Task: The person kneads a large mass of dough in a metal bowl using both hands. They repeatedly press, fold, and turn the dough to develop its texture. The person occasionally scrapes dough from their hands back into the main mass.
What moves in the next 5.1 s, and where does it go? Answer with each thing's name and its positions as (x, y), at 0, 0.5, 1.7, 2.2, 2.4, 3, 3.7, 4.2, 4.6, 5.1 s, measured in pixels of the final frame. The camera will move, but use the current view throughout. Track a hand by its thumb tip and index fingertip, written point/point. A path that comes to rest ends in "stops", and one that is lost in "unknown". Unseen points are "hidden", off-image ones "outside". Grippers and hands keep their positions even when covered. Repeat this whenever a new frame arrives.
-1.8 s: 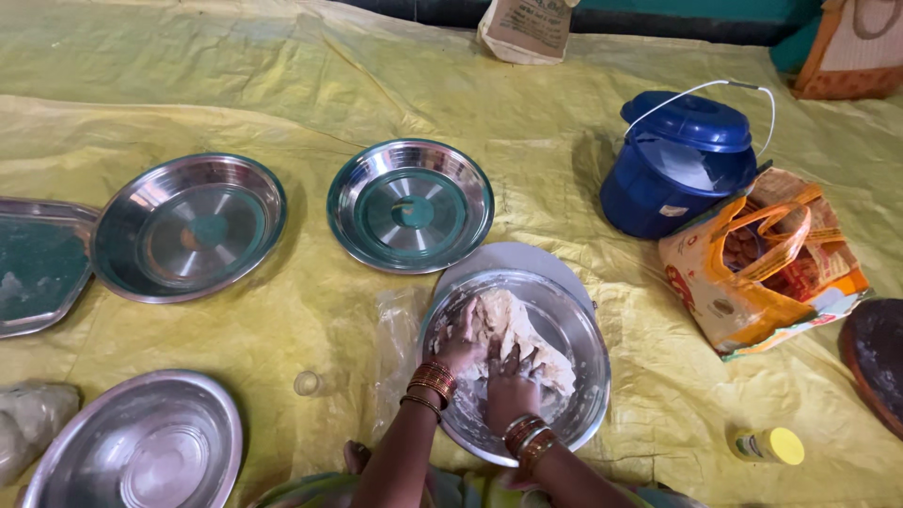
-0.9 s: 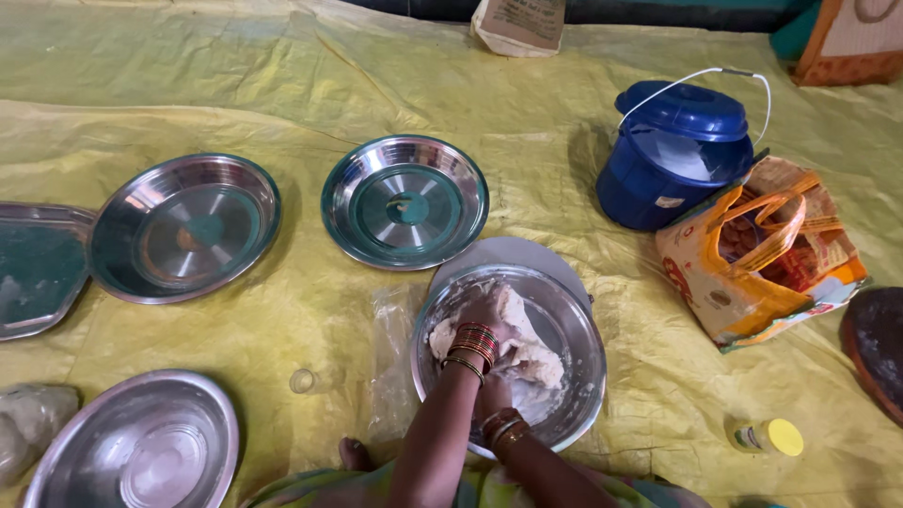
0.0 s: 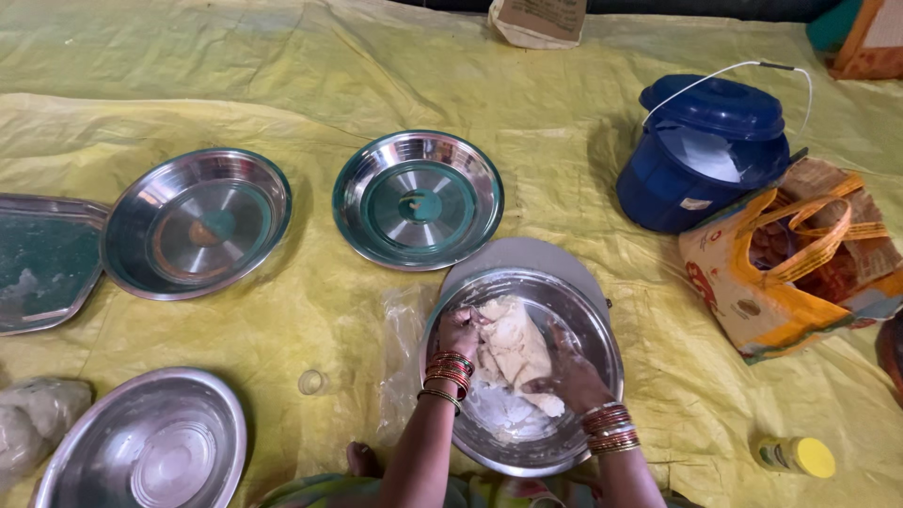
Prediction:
mass of pale dough: (511, 347) (503, 338) (540, 337) (526, 337) (528, 336) (520, 343) (511, 323) (512, 334) (514, 348) (521, 372)
left hand: (481, 318)/(489, 319) (472, 328)/(484, 324) (501, 324)/(502, 299) (502, 359)/(510, 308) (511, 351)/(505, 301) (498, 373)/(515, 308) (496, 316)/(489, 292) (505, 339)/(490, 310) (502, 382)/(488, 315) (483, 386)/(488, 357)
right hand: (521, 389)/(553, 318) (503, 371)/(537, 329) (557, 366)/(559, 328) (534, 345)/(553, 310) (538, 342)/(560, 304) (513, 379)/(531, 307) (523, 325)/(533, 289) (525, 334)/(538, 298) (530, 374)/(536, 324) (546, 393)/(555, 341)

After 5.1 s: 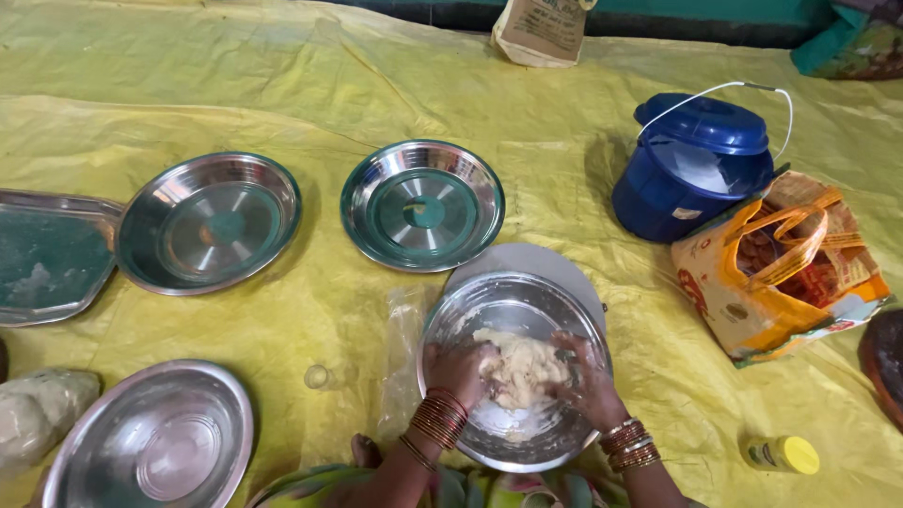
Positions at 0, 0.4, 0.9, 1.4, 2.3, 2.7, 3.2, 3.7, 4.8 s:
mass of pale dough: (522, 367) (515, 374) (500, 356) (496, 352) (523, 340) (510, 331) (515, 343) (517, 350) (513, 336)
steel mixing bowl with dough residue: (515, 371) (515, 371) (515, 371) (515, 371) (519, 342) (519, 343) (516, 344) (521, 345) (520, 357)
left hand: (486, 380)/(490, 353) (480, 380)/(508, 313) (491, 369)/(486, 322) (487, 337)/(474, 315) (518, 343)/(509, 325) (491, 363)/(495, 339) (494, 358)/(504, 351) (507, 393)/(515, 322) (505, 329)/(493, 297)
right hand: (545, 387)/(554, 338) (516, 411)/(535, 329) (497, 365)/(517, 326) (514, 342)/(522, 313) (546, 346)/(545, 328) (540, 355)/(534, 335) (555, 347)/(562, 316) (519, 378)/(522, 307) (518, 325)/(536, 292)

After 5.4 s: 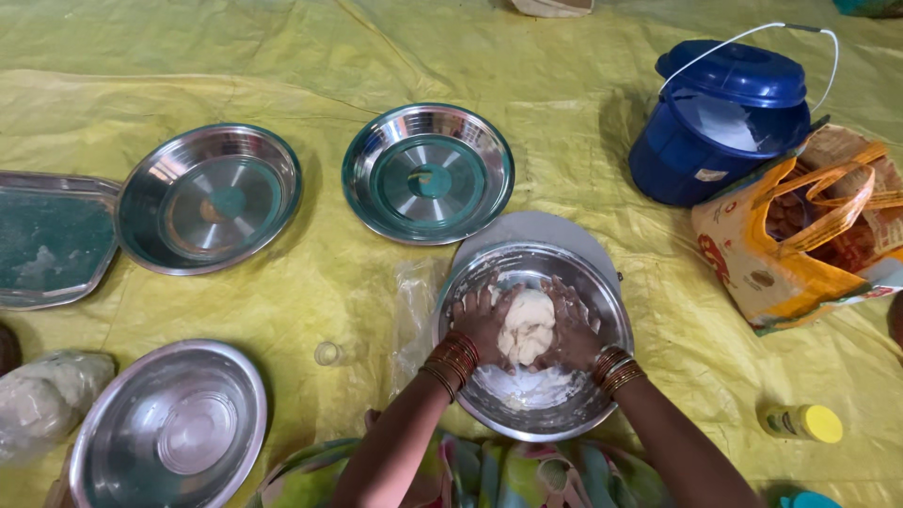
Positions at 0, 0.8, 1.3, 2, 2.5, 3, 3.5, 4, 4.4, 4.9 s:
mass of pale dough: (526, 326) (518, 296) (523, 307) (521, 353) (519, 360) (518, 333) (519, 336) (513, 334) (516, 341) (516, 333)
steel mixing bowl with dough residue: (533, 340) (525, 347) (528, 340) (524, 327) stops
left hand: (509, 372)/(520, 283) (504, 297)/(497, 270) (509, 332)/(489, 283) (481, 322)/(496, 287) (509, 373)/(514, 315) (508, 319)/(497, 299) (499, 345)/(491, 300) (505, 374)/(508, 322) (505, 373)/(511, 332) (510, 374)/(503, 337)
right hand: (538, 368)/(547, 284) (524, 292)/(549, 289) (531, 319)/(557, 281) (541, 354)/(563, 295) (531, 367)/(528, 315) (529, 317)/(541, 293) (533, 312)/(551, 293) (528, 323)/(541, 298) (522, 299)/(501, 293) (518, 275)/(513, 275)

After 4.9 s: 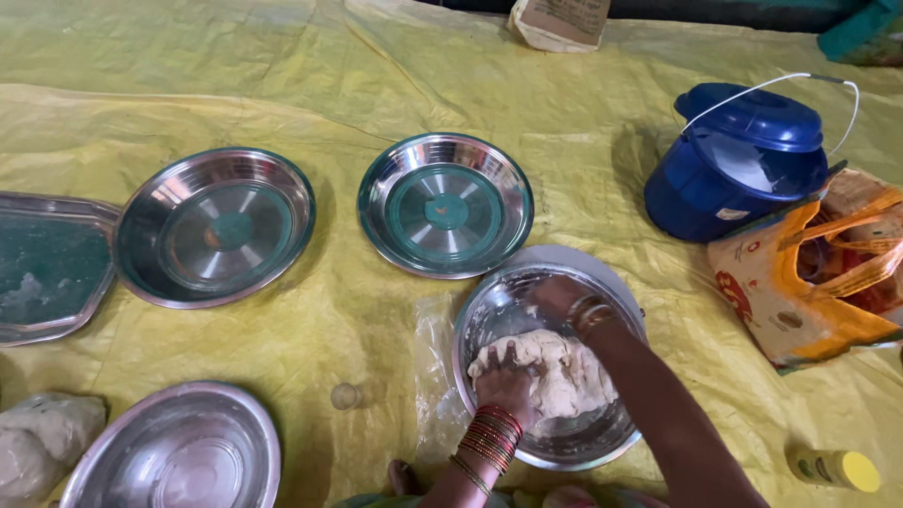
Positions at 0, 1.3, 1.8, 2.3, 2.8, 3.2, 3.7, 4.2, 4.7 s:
mass of pale dough: (545, 373) (554, 360) (550, 340) (560, 339) (555, 340) (555, 340) (557, 344) (547, 361) (539, 358)
steel mixing bowl with dough residue: (550, 365) (556, 367) (552, 347) (564, 344) (561, 345) (561, 345) (561, 345) (561, 356) (558, 359)
left hand: (541, 417)/(531, 376) (526, 379)/(512, 324) (538, 371)/(554, 329) (542, 365)/(549, 321) (525, 358)/(543, 323) (530, 358)/(549, 320) (534, 365)/(553, 325) (561, 409)/(564, 393) (553, 354)/(558, 350)
right hand: (538, 307)/(531, 307) (585, 374)/(595, 350) (617, 369)/(612, 340) (547, 430)/(536, 405) (592, 393)/(593, 391) (557, 420)/(554, 416) (540, 423)/(527, 418) (610, 370)/(598, 349) (578, 364)/(574, 353)

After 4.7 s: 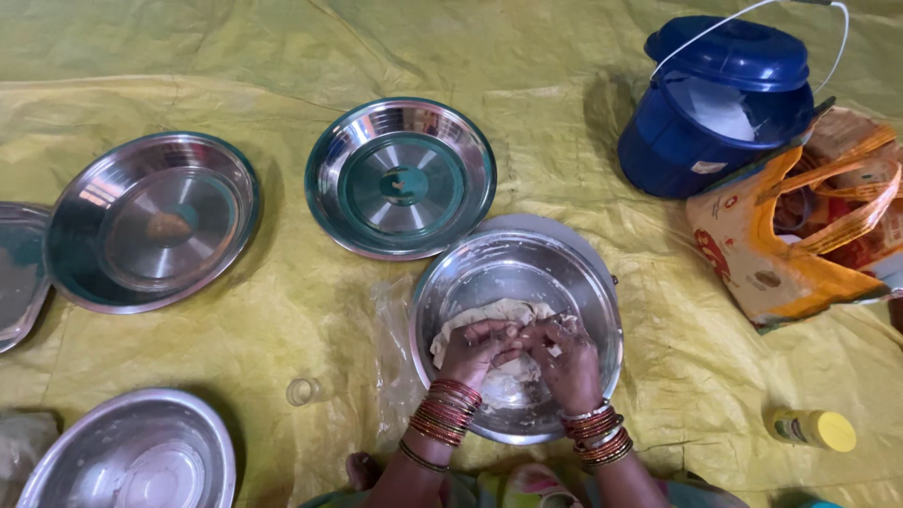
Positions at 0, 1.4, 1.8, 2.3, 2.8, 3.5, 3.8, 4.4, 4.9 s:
mass of pale dough: (497, 336) (515, 318) (518, 331) (509, 339) (523, 317) (534, 364) (508, 329) (515, 350) (505, 354)
steel mixing bowl with dough residue: (516, 336) (515, 332) (518, 335) (508, 348) (514, 349) (505, 339) (492, 298) (500, 309) (495, 311)
left hand: (510, 331)/(516, 327) (503, 327)/(495, 294) (504, 349)/(487, 298) (496, 357)/(484, 311) (503, 345)/(501, 306) (512, 382)/(518, 325) (490, 339)/(506, 298) (482, 357)/(476, 336) (472, 331)/(472, 311)
right hand: (535, 341)/(531, 330) (535, 312)/(548, 282) (534, 354)/(549, 295) (533, 375)/(543, 303) (543, 348)/(553, 292) (548, 387)/(549, 317) (528, 352)/(535, 292) (528, 350)/(541, 321) (510, 366)/(510, 309)

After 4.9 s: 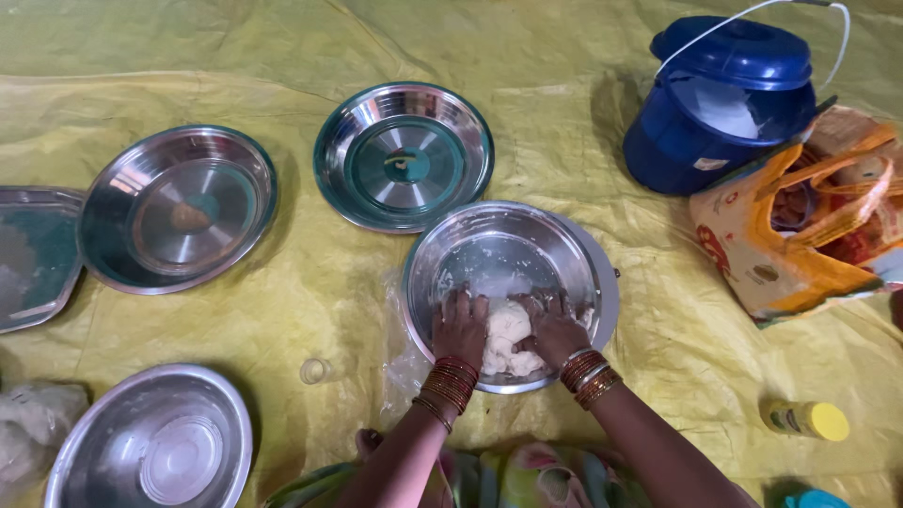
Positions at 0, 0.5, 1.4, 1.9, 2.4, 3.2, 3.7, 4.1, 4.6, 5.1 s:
mass of pale dough: (509, 337) (507, 330) (514, 319) (528, 327) (530, 336) (525, 328) (514, 303) (512, 300) (516, 320) (535, 333)
steel mixing bowl with dough residue: (501, 296) (501, 299) (503, 296) (517, 305) (508, 295) (516, 299) (510, 296) (516, 297) (512, 313) (533, 324)
left hand: (478, 315)/(478, 296) (480, 348)/(475, 298) (492, 342)/(471, 300) (513, 338)/(498, 296) (506, 364)/(494, 300) (502, 342)/(496, 299) (501, 303)/(481, 301) (492, 300)/(480, 305) (512, 350)/(468, 308) (519, 354)/(494, 304)
right hand: (514, 350)/(515, 295) (523, 321)/(532, 283) (532, 304)/(540, 277) (555, 318)/(554, 286) (545, 337)/(555, 275) (530, 314)/(548, 290) (527, 272)/(549, 281) (529, 279)/(549, 276) (535, 283)/(557, 289) (561, 302)/(587, 308)

